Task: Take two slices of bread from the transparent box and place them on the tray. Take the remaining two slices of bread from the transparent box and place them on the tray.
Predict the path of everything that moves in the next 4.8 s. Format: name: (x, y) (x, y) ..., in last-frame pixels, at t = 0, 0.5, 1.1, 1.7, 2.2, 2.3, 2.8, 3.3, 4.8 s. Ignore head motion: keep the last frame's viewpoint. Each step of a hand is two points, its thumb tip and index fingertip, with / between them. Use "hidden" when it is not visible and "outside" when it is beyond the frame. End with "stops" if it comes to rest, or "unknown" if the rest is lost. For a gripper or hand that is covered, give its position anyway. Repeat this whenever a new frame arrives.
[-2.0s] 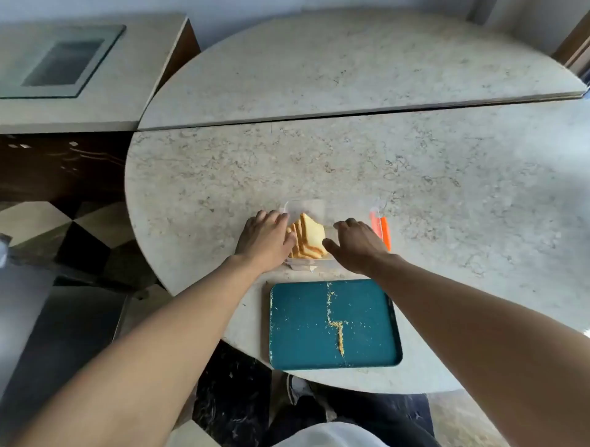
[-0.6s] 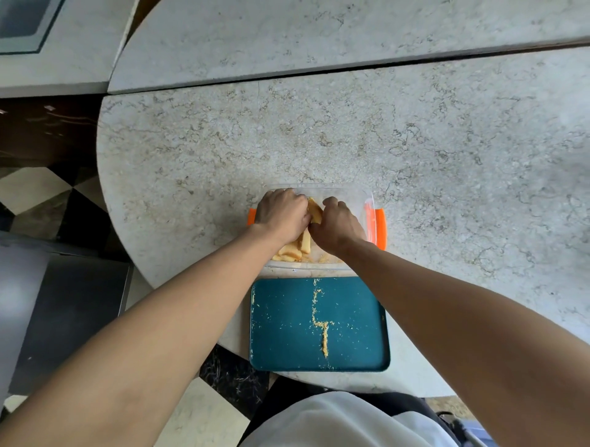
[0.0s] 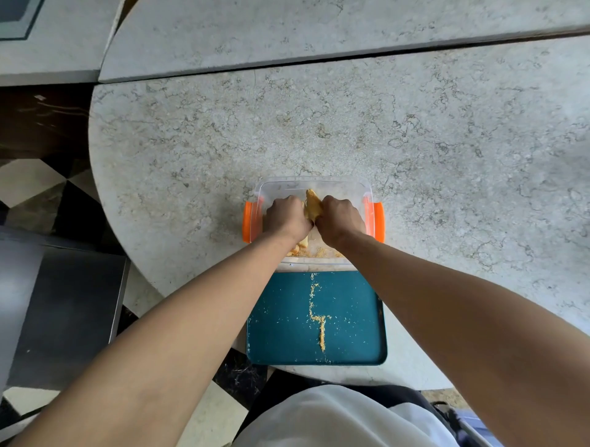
slice of bread: (313, 206) (314, 203) (340, 251) (349, 299) (345, 292) stops
slice of bread: (302, 237) (296, 229) (266, 259) (278, 303) (280, 297) (279, 296) (281, 294) (278, 293) (275, 298)
slice of bread: (266, 251) (266, 251) (266, 251) (266, 251) (266, 251) (266, 251) (266, 251) (266, 251) (303, 225)
left hand: (306, 220)/(299, 223) (295, 219)/(291, 223) (257, 264)/(259, 257) (272, 302)/(271, 297) (277, 293)/(272, 295) (275, 297)/(270, 296) (282, 315)/(286, 287) (286, 320)/(298, 295) (285, 232)/(288, 215)
right hand: (325, 214)/(327, 213) (327, 213)/(326, 215) (345, 264)/(349, 268) (354, 301)/(352, 299) (359, 297)/(363, 292) (362, 296)/(368, 290) (347, 309)/(349, 287) (332, 318)/(324, 296) (306, 226)/(314, 216)

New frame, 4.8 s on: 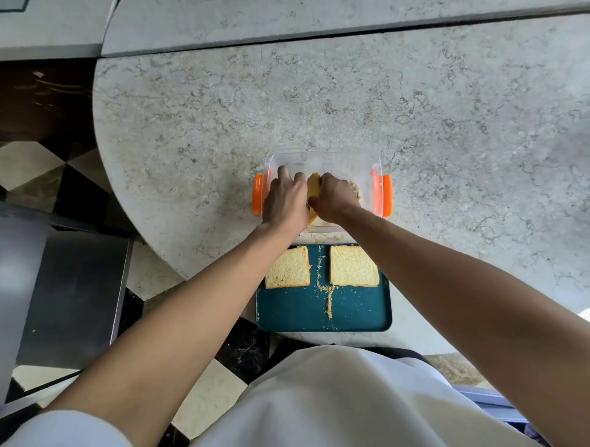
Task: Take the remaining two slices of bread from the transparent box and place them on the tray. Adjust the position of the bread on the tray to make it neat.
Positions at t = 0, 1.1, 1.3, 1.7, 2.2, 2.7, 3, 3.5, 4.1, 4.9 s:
slice of bread: (313, 195) (356, 295) (357, 306) (357, 304) (361, 301) stops
slice of bread: hidden (279, 291) (290, 306) (291, 309) stops
left hand: (294, 203)/(298, 187) (261, 292)/(248, 276) (276, 306)/(266, 288) (276, 304)/(268, 283) (270, 286)/(262, 267) (275, 280)/(266, 258) (274, 280)/(267, 256) (259, 288)/(266, 270) (266, 313)/(275, 288) (280, 307)/(288, 289)
right hand: (314, 199)/(322, 189) (373, 300)/(370, 288) (372, 311)/(371, 301) (371, 306)/(381, 293) (318, 281)/(323, 264) (296, 275)/(305, 256) (295, 274)/(305, 257) (301, 287)/(308, 271) (304, 298)/(307, 287) (322, 301)/(324, 288)

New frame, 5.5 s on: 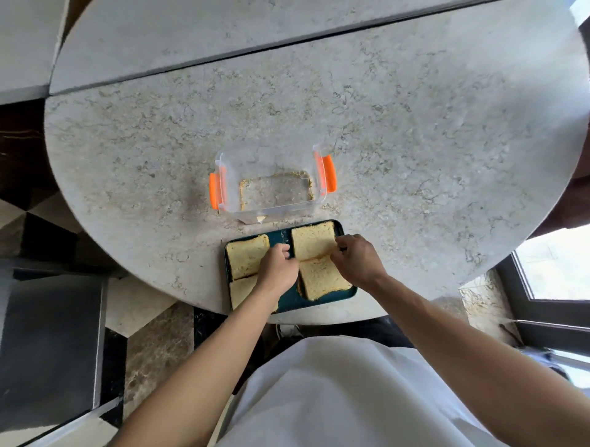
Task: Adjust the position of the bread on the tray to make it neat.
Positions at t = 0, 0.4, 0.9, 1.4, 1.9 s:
left hand: (292, 260)/(287, 245) (298, 257)/(292, 244) (306, 275)/(304, 263) (309, 279)/(303, 263) (308, 279)/(304, 266)
right hand: (337, 250)/(338, 253) (342, 247)/(341, 246) (347, 264)/(342, 253) (347, 271)/(345, 257) (348, 274)/(343, 258)

